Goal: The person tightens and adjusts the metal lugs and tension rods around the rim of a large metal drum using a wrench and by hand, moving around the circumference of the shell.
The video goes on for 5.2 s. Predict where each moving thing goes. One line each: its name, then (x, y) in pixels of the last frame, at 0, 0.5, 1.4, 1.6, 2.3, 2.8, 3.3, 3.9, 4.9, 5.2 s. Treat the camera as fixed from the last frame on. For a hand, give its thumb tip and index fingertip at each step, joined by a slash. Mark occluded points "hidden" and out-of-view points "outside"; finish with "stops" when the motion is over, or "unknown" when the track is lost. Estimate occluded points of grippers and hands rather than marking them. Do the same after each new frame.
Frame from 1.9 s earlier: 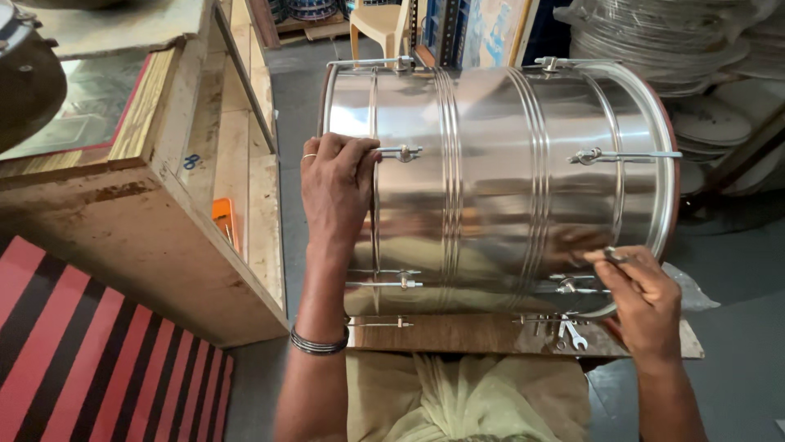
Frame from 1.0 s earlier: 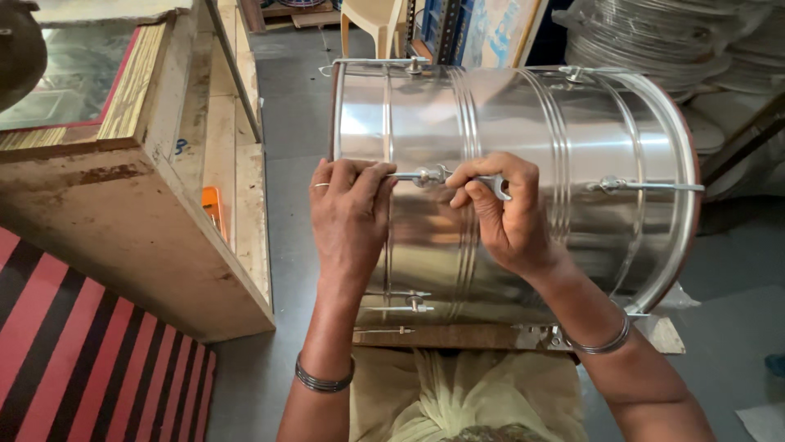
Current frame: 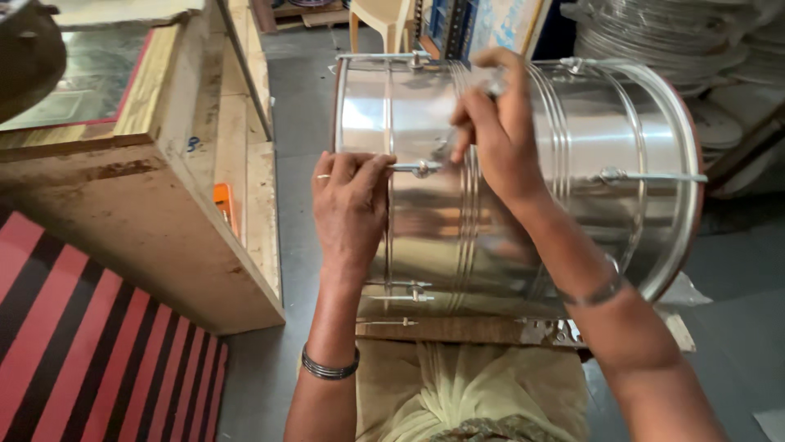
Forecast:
small steel wrench: (469, 118) (453, 124) (466, 124) (448, 160) (455, 140) (456, 129) (442, 112) (681, 111) (624, 123) (636, 164)
left hand: (389, 169)/(389, 157) (389, 173)/(392, 157) (384, 173)/(388, 158) (385, 175)/(388, 158) (386, 174)/(389, 158) (383, 172)/(387, 157) (384, 168)/(388, 152) (377, 168)/(379, 155) stops
right hand: (463, 102)/(466, 76) (451, 97)/(450, 75) (462, 107)/(463, 85) (442, 150)/(443, 123) (439, 136)/(444, 106) (447, 114)/(446, 84) (436, 86)/(435, 64) (707, 87)/(720, 63) (640, 92)/(640, 69) (642, 150)/(657, 128)

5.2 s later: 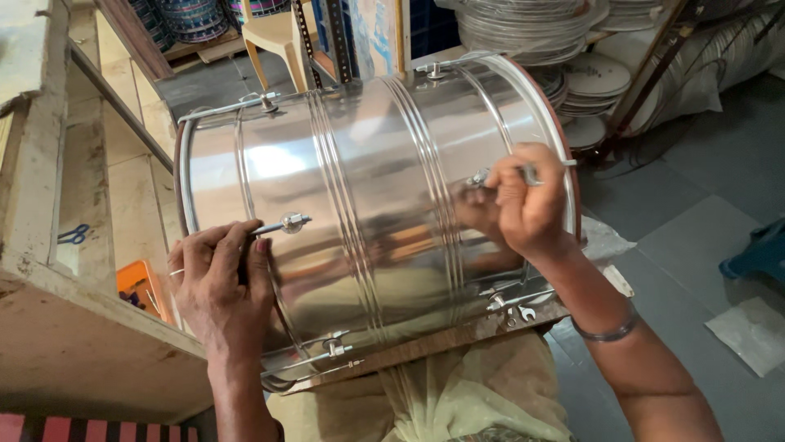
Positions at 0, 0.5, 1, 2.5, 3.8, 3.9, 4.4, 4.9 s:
large shiny steel drum: (374, 211) (374, 211) (374, 211) (374, 211) (374, 211) (374, 211) (374, 211) (395, 231)
small steel wrench: (513, 176) (609, 131) (599, 185) (569, 179) (572, 178) (572, 179) (577, 180) (602, 222)
left hand: (262, 239)/(253, 223) (260, 240)/(252, 225) (255, 240)/(249, 230) (466, 166)/(461, 152) (462, 150)/(459, 158) (454, 154)/(454, 162) (457, 164)/(445, 156) (194, 195)/(183, 209)
right hand: (514, 160)/(521, 138) (629, 93)/(620, 78) (568, 176)/(569, 170) (541, 176)/(561, 140) (545, 174)/(564, 138) (545, 174)/(564, 138) (549, 177)/(569, 141) (567, 213)/(588, 176)

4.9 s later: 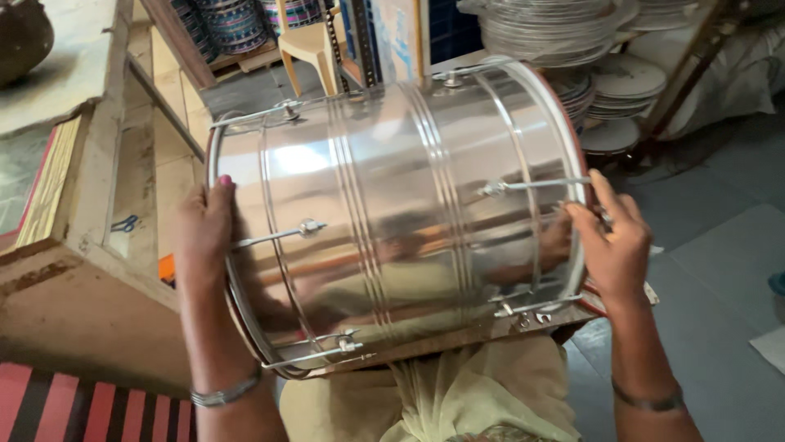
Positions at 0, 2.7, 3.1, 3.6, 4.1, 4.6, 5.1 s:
small steel wrench: (604, 219) hidden hidden (400, 324) (370, 218) (352, 162) (316, 159)
left hand: (225, 181)/(216, 194) (262, 176)/(250, 173) (267, 200)/(257, 194) (267, 209)/(251, 203) stops
right hand: (570, 209)/(591, 173) (477, 401)/(454, 385) (456, 378)/(434, 355) (389, 324)/(380, 308) (368, 203)/(371, 194) (345, 135)/(351, 126) (310, 132)/(310, 112)

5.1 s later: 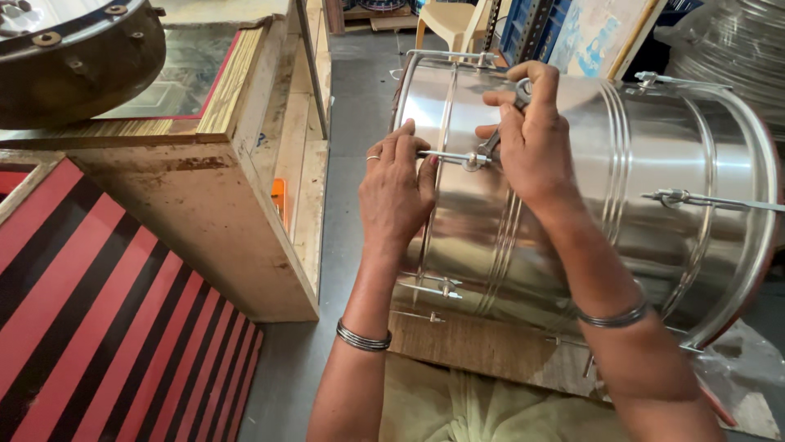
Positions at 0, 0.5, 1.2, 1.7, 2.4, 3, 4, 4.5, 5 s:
small steel wrench: (505, 123) (520, 109) (503, 117) (503, 144) (521, 124) (476, 187) (497, 123) (509, 119) (477, 186)
right hand: (513, 94)/(524, 73) (528, 88)/(540, 54) (496, 107)/(503, 80) (494, 142)/(512, 114) (521, 108)/(536, 82) (467, 193)/(489, 184) (488, 115)/(496, 93) (515, 96)/(523, 82) (472, 195)/(480, 188)

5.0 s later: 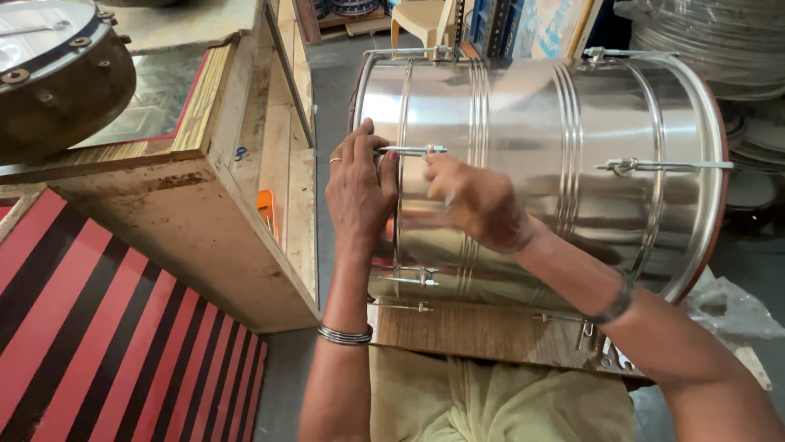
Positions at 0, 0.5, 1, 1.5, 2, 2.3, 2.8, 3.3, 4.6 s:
small steel wrench: (439, 178) (445, 128) (458, 112) (443, 180) (471, 109) (463, 112) (464, 104) (484, 100) (445, 97)
left hand: (391, 154)/(382, 144) (391, 155)/(382, 146) (392, 157)/(383, 147) (392, 156)/(381, 146) (391, 156)/(382, 147) (391, 153)/(385, 141) (369, 146)/(354, 147) (367, 148)/(352, 140) (363, 156)/(347, 140)
right hand: (436, 187)/(441, 180) (435, 129)/(439, 119) (454, 96)/(459, 99) (429, 180)/(433, 176) (467, 96)/(468, 97) (461, 98)/(461, 94) (461, 93)/(468, 85) (473, 90)/(481, 88) (434, 86)/(437, 60)

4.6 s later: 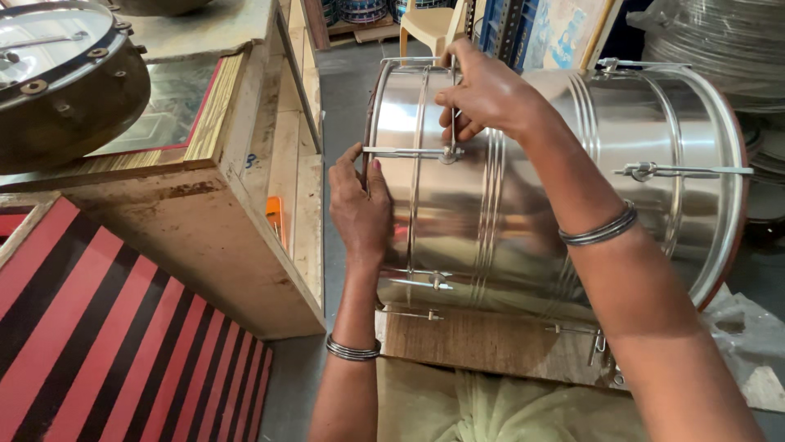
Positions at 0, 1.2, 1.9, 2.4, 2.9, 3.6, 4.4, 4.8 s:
small steel wrench: (454, 104) (448, 183) (440, 187) (476, 142) (500, 139) (545, 140) (535, 155) (521, 182)
left hand: (373, 162)/(357, 146) (366, 165)/(353, 150) (365, 166)/(350, 150) (377, 165)/(362, 148) (374, 164)/(360, 144) (378, 150)/(366, 158) stops
right hand: (443, 94)/(446, 67) (433, 202)/(448, 188) (426, 200)/(437, 187) (464, 139)/(473, 138) (485, 137)/(498, 137) (533, 141)/(538, 142) (534, 151)/(528, 146) (515, 175)/(535, 158)

